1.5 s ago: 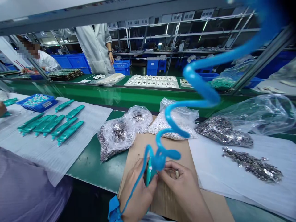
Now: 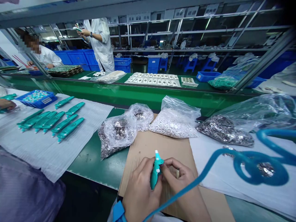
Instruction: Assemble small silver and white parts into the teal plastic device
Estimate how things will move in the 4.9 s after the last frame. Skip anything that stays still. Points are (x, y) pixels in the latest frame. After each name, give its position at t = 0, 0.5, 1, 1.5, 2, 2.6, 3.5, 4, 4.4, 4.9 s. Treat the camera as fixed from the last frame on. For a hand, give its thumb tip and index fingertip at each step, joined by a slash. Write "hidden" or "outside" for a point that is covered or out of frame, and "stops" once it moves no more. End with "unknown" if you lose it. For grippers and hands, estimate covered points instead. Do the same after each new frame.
left hand: (158, 172)/(163, 166) (158, 166)/(160, 157) (157, 170)/(160, 167) (156, 172)/(161, 170) (157, 174)/(163, 171) (154, 174)/(162, 159) (157, 170)/(162, 164) (154, 171)/(160, 169) (160, 166)/(159, 160) (164, 169)/(165, 164)
right hand: (159, 164)/(161, 171) (160, 159)/(159, 167) (161, 163)/(156, 168) (160, 165)/(157, 170) (162, 168)/(158, 173) (164, 167)/(162, 174) (162, 165)/(161, 175) (160, 165)/(159, 177) (161, 165)/(157, 168) (162, 166)/(159, 174)

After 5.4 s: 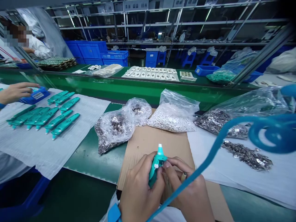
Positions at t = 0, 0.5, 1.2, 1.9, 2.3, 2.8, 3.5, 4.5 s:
teal plastic device shell: (156, 168) (159, 171) (154, 177) (158, 170) (158, 170) (154, 174) (156, 163) (154, 167)
left hand: (159, 167)/(163, 157) (161, 172)/(167, 159) (156, 161)/(155, 154) (160, 161)/(161, 157) (160, 161)/(160, 157) (157, 156)/(155, 150) (158, 153)/(156, 152) (155, 151)/(149, 141)
right hand: (164, 161)/(160, 167) (165, 163)/(166, 177) (164, 163)/(156, 162) (166, 166)/(162, 174) (166, 168)/(163, 175) (162, 165)/(159, 165) (161, 155)/(163, 167) (228, 149)/(221, 145)

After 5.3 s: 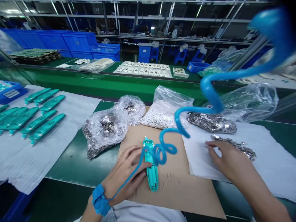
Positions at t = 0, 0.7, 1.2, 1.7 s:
teal plastic device shell: (151, 164) (155, 164) (154, 163) (154, 170)
left hand: (144, 168)/(154, 165) (156, 182)/(156, 164) (157, 186)/(155, 166) (158, 192)/(156, 166)

